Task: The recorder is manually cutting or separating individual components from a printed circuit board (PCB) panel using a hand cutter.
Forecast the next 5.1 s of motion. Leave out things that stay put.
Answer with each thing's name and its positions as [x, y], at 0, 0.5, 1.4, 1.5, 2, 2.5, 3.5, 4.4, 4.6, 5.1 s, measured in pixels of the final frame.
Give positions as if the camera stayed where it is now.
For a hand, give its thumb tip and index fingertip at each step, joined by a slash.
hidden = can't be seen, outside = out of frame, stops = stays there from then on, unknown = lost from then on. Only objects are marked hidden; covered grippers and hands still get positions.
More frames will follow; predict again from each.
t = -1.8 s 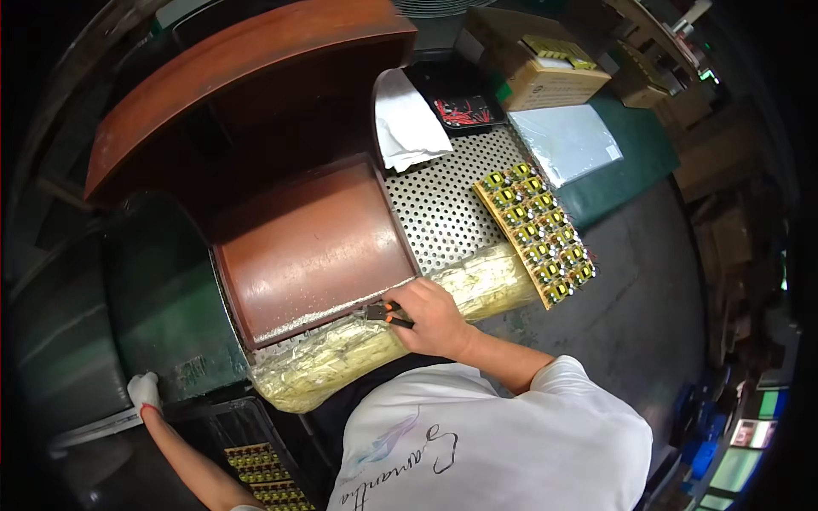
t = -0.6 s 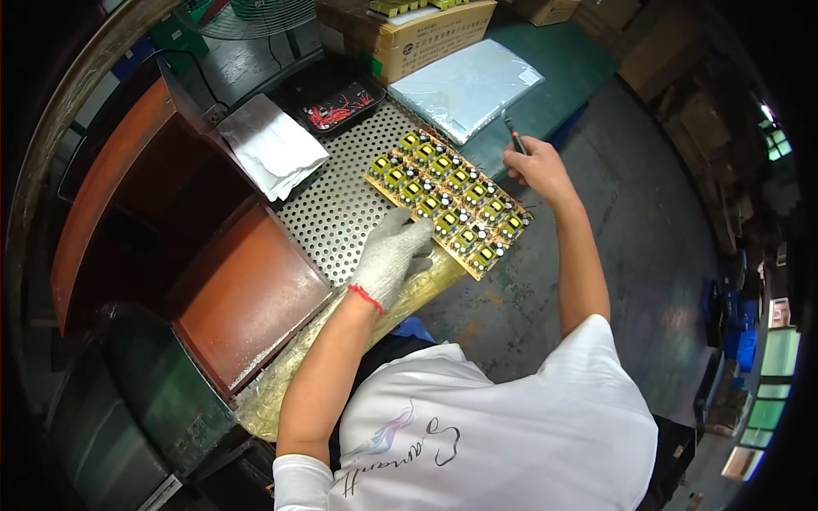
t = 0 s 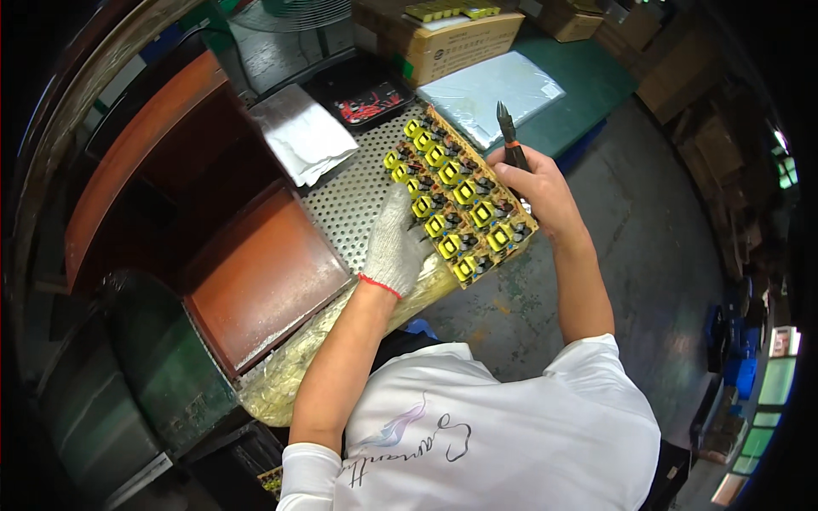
green circuit board panel with yellow components: [460, 194] [263, 289] [223, 376] [224, 378] [216, 367] [213, 368] [225, 385] hidden hidden hidden
black and orange hand cutter: [513, 143] [306, 343] [336, 266] [336, 268] [342, 264] [343, 265] [317, 330] stops
left hand: [398, 183]/[421, 183] [248, 299]/[281, 271] [216, 389]/[222, 350] [216, 390]/[223, 351] [205, 379]/[209, 340] [202, 377]/[205, 337] [215, 381]/[218, 342] unknown
right hand: [497, 170]/[490, 168] [314, 358]/[284, 337] [331, 275]/[328, 265] [330, 275]/[328, 266] [332, 273]/[333, 267] [334, 275]/[331, 265] [339, 322]/[317, 316] [342, 320]/[319, 311] [336, 321]/[309, 312] [341, 320]/[321, 311]

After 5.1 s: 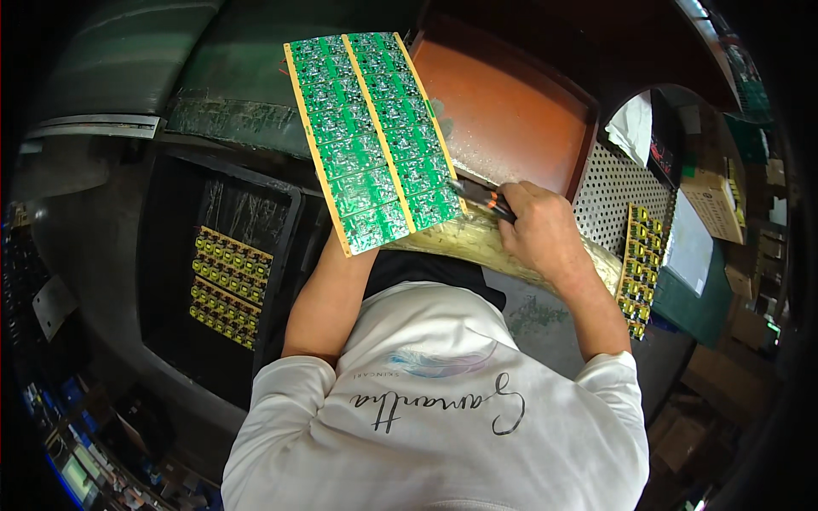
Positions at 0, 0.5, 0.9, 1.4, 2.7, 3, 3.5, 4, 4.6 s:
green circuit board panel with yellow components: hidden hidden [376, 134] [380, 133] [391, 150] stops
black and orange hand cutter: [484, 197] [478, 180] [477, 177] [481, 176] [485, 172] [482, 171] [478, 151] stops
right hand: [509, 223]/[507, 197] [502, 199]/[504, 184] [503, 201]/[505, 185] [505, 193]/[501, 168] [506, 193]/[507, 160] [502, 191]/[500, 160] [501, 176]/[500, 149] [495, 177]/[497, 161] [496, 175]/[498, 148]

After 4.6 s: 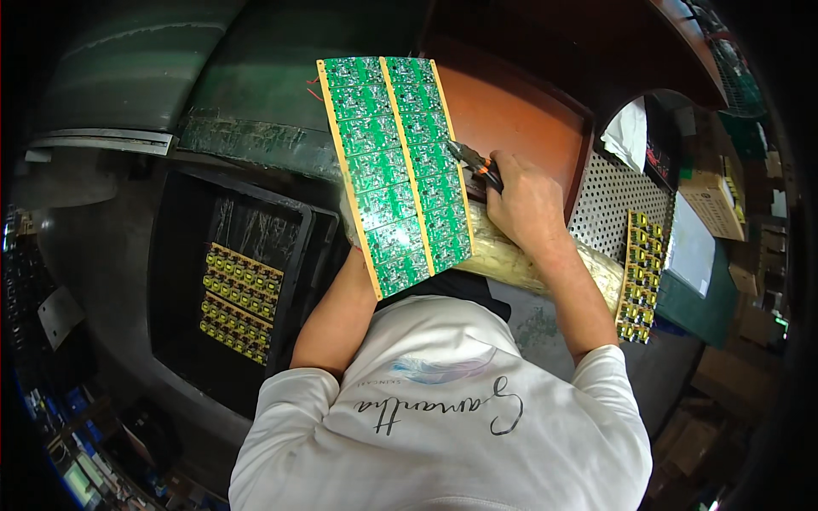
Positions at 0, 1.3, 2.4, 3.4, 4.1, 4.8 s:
green circuit board panel with yellow components: [400, 170] [398, 169] [406, 189] [413, 188] stops
black and orange hand cutter: [477, 165] [472, 142] [481, 156] [477, 134] [485, 130] [493, 112]
left hand: [367, 156]/[412, 135] [367, 145]/[414, 135] [376, 167]/[427, 144] [395, 154]/[438, 134] [386, 162]/[427, 142] [388, 170]/[427, 148]
right hand: [498, 189]/[499, 163] [494, 164]/[495, 147] [504, 176]/[504, 157] [494, 154]/[500, 147] [503, 152]/[505, 125] [507, 130]/[512, 121]

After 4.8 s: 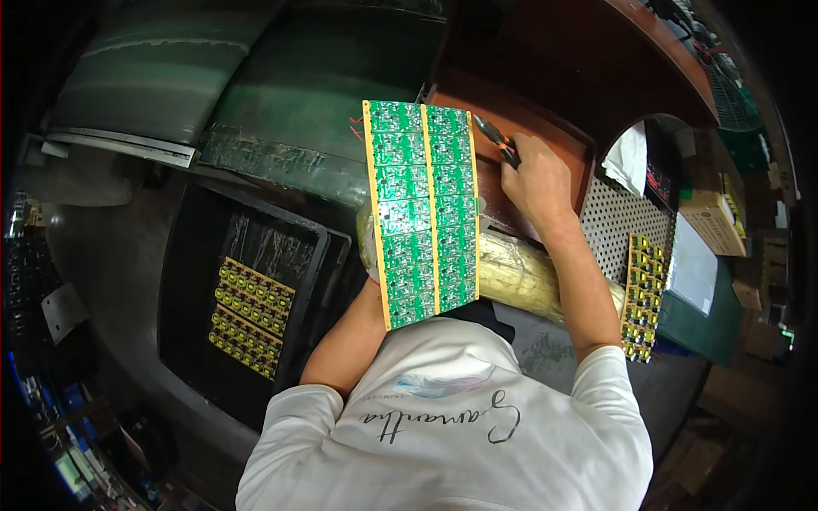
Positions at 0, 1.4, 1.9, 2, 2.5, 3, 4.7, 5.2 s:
green circuit board panel with yellow components: [424, 212] [417, 188] [399, 171] [398, 171] [398, 175] [398, 177] [385, 174] [385, 174]
black and orange hand cutter: [500, 142] [500, 155] [482, 223] [476, 227] [467, 231] [469, 241] [473, 232] [466, 239]
left hand: [402, 196]/[438, 176] [381, 167]/[431, 148] [360, 150]/[414, 126] [358, 150]/[413, 126] [353, 151]/[407, 123] [351, 153]/[405, 126] [345, 163]/[396, 133] [354, 160]/[399, 135]
right hand: [512, 159]/[517, 150] [509, 164]/[508, 150] [498, 234]/[491, 210] [495, 239]/[488, 212] [491, 242]/[485, 222] [492, 259]/[482, 230] stops

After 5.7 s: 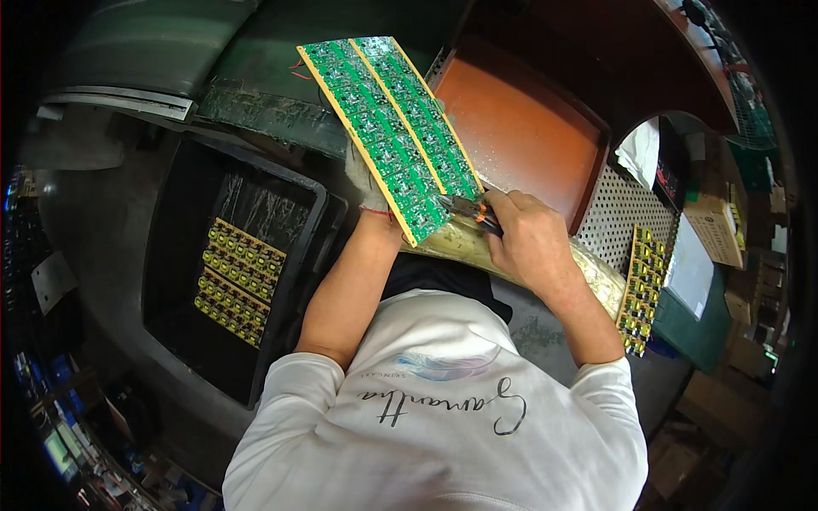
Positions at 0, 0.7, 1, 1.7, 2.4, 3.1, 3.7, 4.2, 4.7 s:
green circuit board panel with yellow components: [394, 133] [394, 137] [395, 137] [394, 137] [400, 146] stops
black and orange hand cutter: [472, 212] [470, 190] [465, 192] [465, 191] [467, 179] [461, 180] stops
left hand: [359, 116]/[412, 92] [354, 121]/[410, 91] [355, 120]/[409, 91] [357, 119]/[411, 91] [370, 127]/[423, 105] stops
right hand: [497, 233]/[493, 201] [493, 211]/[489, 186] [490, 210]/[487, 187] [484, 203]/[494, 196] [489, 196]/[485, 177] stops

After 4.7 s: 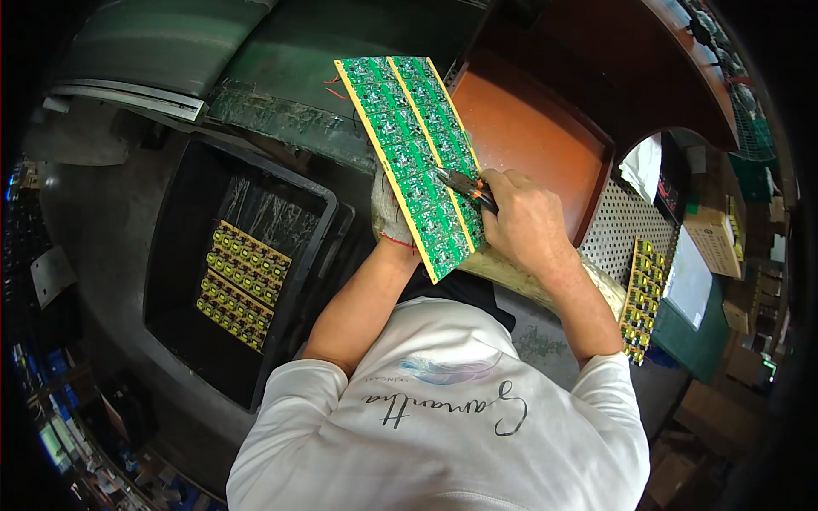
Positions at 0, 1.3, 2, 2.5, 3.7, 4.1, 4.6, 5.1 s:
green circuit board panel with yellow components: [417, 161] [426, 171] [427, 171] [428, 170] [433, 170] stops
black and orange hand cutter: [469, 189] [470, 174] [469, 175] [470, 173] [466, 150] [466, 149] [467, 147] [463, 122]
left hand: [389, 141]/[438, 115] [395, 154]/[430, 140] [392, 154]/[429, 141] [393, 154]/[428, 142] [398, 151]/[436, 140] [400, 155]/[436, 143] [401, 155]/[435, 142] [407, 153]/[440, 138]
right hand: [496, 203]/[491, 186] [493, 189]/[488, 170] [493, 192]/[488, 170] [495, 188]/[489, 169] [489, 167]/[487, 149] [490, 167]/[488, 147] [487, 162]/[490, 149] [487, 141]/[486, 126]

